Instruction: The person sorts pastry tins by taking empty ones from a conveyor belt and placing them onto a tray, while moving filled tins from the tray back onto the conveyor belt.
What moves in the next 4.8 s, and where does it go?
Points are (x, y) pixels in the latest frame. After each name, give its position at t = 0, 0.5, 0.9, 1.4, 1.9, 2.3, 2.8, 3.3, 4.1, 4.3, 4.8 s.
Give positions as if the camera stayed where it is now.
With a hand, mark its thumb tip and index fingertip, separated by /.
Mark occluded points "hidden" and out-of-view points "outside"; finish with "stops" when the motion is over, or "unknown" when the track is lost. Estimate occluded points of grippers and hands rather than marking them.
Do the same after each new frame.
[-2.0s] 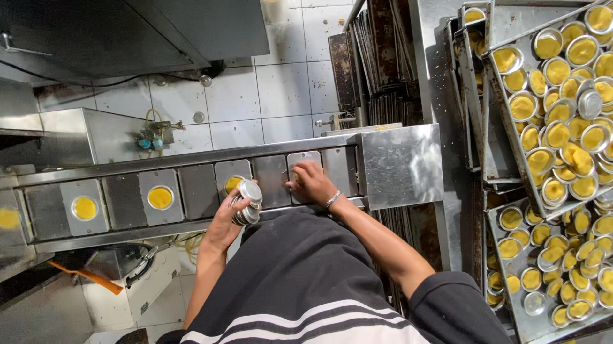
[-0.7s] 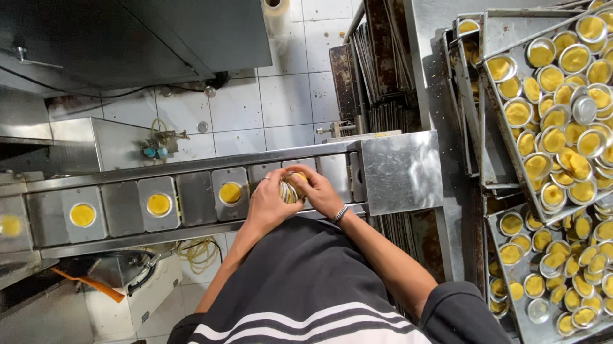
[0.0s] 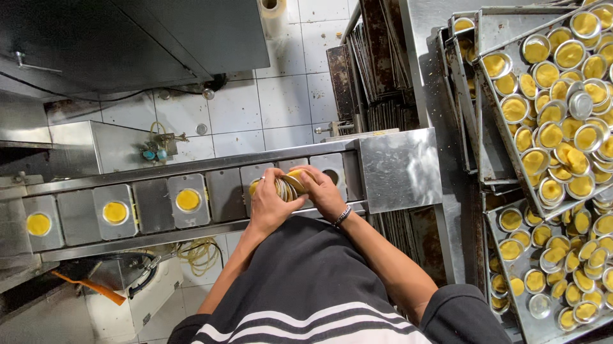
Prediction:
stack of filled pastry tins: (287, 186) (271, 199) (225, 216) (196, 240) (152, 265) (178, 232) (235, 196) (250, 195) (296, 183) (285, 189) (270, 192)
filled pastry tin: (299, 178) (313, 179) (280, 183) (212, 202) (150, 216) (113, 216) stops
left hand: (306, 204)/(283, 182) (292, 211)/(271, 187) (244, 219)/(225, 207) (211, 237)/(195, 231) (168, 258)/(153, 254) (199, 238)/(174, 219) (239, 217)/(234, 189) (267, 207)/(255, 185) (315, 195)/(300, 174) (297, 203)/(286, 182) (286, 206)/(272, 185)
right hand: (301, 175)/(294, 170) (317, 167)/(311, 164) (291, 166)/(282, 171) (242, 179)/(238, 182) (199, 214)/(197, 190) (222, 190)/(222, 177) (322, 221)/(325, 211) (344, 218)/(344, 211) (431, 206)/(429, 201) (440, 208)/(438, 203) (413, 214)/(411, 210)

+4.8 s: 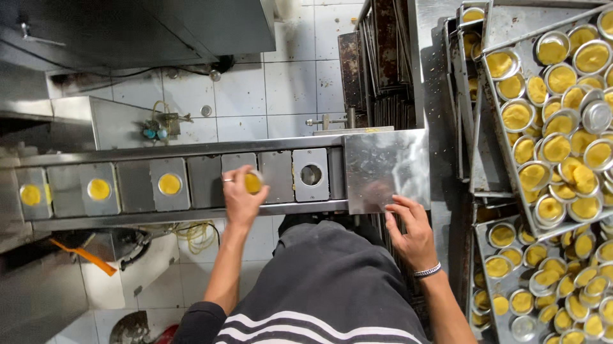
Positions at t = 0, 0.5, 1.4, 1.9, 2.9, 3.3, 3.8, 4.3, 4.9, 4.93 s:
stack of filled pastry tins: (250, 182) (277, 178) (280, 175) (271, 177) (295, 170) hidden hidden hidden hidden hidden
left hand: (266, 196)/(252, 174) (284, 193)/(277, 170) (289, 192)/(280, 166) (283, 197)/(269, 168) (308, 172)/(281, 153) (375, 156)/(352, 129) (532, 135)/(569, 119) (537, 128)/(580, 123) (516, 153)/(554, 136) (516, 154)/(554, 138)
right hand: (389, 218)/(387, 213) (358, 242)/(357, 235) (349, 243)/(348, 236) (349, 254)/(349, 247) (597, 140)/outside outside (587, 162)/(599, 130) (584, 172)/(589, 141) (572, 120)/(588, 88) (579, 118)/(594, 89)

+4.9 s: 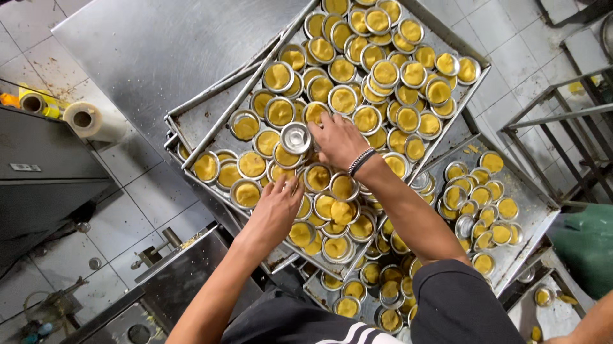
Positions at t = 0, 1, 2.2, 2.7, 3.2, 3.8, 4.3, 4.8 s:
bunch of filled pastry tins: (318, 116) (373, 64) (335, 98) (356, 97) (378, 159) (368, 173) (376, 180) (372, 181)
stack of filled pastry tins: hidden (257, 203) (232, 209) (200, 160) (208, 159) (237, 179) (244, 158) (214, 172)
left hand: (285, 221)/(303, 192) (269, 229)/(267, 190) (252, 231)/(233, 191) (210, 177)/(223, 154) (211, 172)/(217, 157) (257, 207)/(252, 178) (261, 183)/(260, 153) (221, 194)/(221, 155)
right hand: (324, 154)/(315, 129) (359, 77)/(364, 53) (336, 128)/(328, 87) (349, 120)/(360, 87) (389, 159)/(368, 136) (379, 175)/(362, 145) (385, 186)/(370, 154) (382, 185)/(365, 155)

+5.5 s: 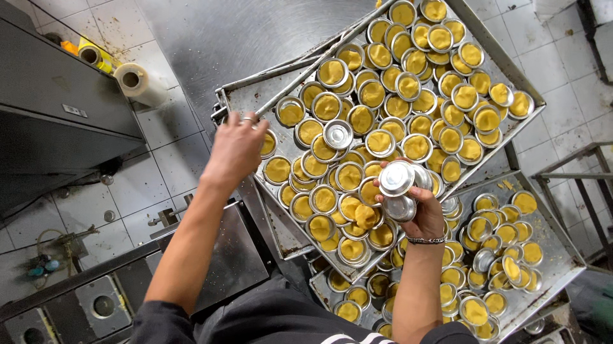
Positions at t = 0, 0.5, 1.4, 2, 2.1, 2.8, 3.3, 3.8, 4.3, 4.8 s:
bunch of filled pastry tins: (401, 187) (388, 194) (368, 215) (169, 289) (134, 321) outside outside outside outside outside
stack of filled pastry tins: (245, 136) (267, 146) (229, 155) outside outside outside outside (34, 340) outside (43, 338)
left hand: (253, 147)/(264, 136) (266, 165)/(276, 143) (250, 175)/(239, 142) outside outside outside outside outside/(37, 332) outside/(8, 342) outside/(44, 332)
right hand: (412, 194)/(398, 163) (400, 201)/(381, 168) (382, 221)/(365, 191) (167, 289)/(159, 275) (130, 321)/(127, 306) outside outside outside outside outside

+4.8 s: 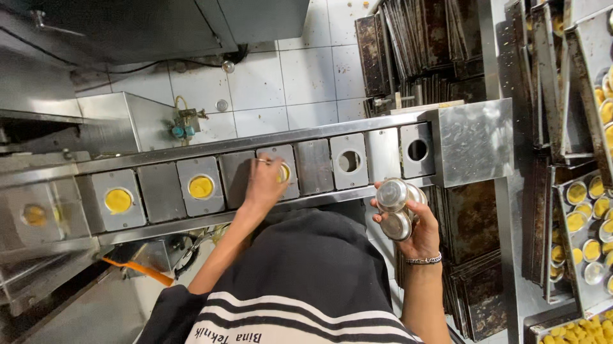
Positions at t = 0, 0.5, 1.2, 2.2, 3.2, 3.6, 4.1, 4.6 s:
bunch of filled pastry tins: (397, 206) (396, 212) (365, 165) (387, 157) (318, 169) (298, 165) (326, 168) (362, 160)
stack of filled pastry tins: (280, 173) (320, 168) (269, 174) (269, 180) (285, 185) (261, 192) (234, 190) (249, 196)
left hand: (286, 187)/(283, 168) (331, 183)/(336, 161) (280, 193)/(266, 167) (286, 192)/(266, 170) (284, 201)/(297, 177) (263, 211)/(273, 187) (244, 203)/(237, 178) (258, 208)/(256, 184)
right hand: (409, 206)/(387, 185) (408, 212)/(388, 185) (349, 179)/(367, 152) (370, 154)/(392, 146) (319, 188)/(310, 159) (297, 186)/(293, 154) (327, 188)/(323, 160) (357, 176)/(362, 145)

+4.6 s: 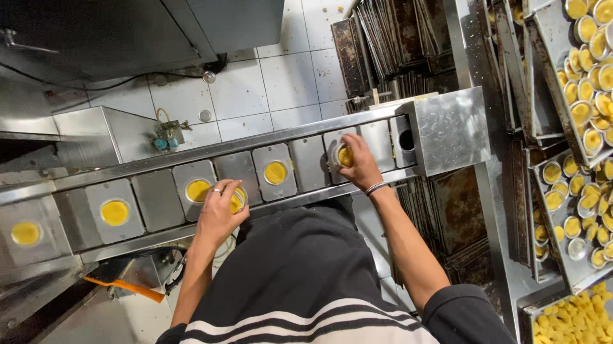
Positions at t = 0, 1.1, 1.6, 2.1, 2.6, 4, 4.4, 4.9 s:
bunch of filled pastry tins: (345, 156) (362, 151) (333, 162) (366, 155) (335, 160) (381, 146) stops
stack of filled pastry tins: (235, 200) (256, 195) (245, 194) (243, 196) (245, 194) (390, 147) (366, 156) (355, 160)
left hand: (244, 211)/(240, 187) (262, 209)/(264, 184) (252, 207)/(251, 182) (251, 209)/(249, 184) (254, 209)/(253, 183) (383, 163)/(396, 138) (364, 178)/(370, 145) (371, 166)/(349, 154)
right hand: (341, 173)/(343, 141) (336, 159)/(365, 144) (317, 175)/(329, 152) (340, 162)/(368, 146) (312, 171)/(333, 148) (487, 173)/(493, 169) (576, 138)/(581, 132) outside

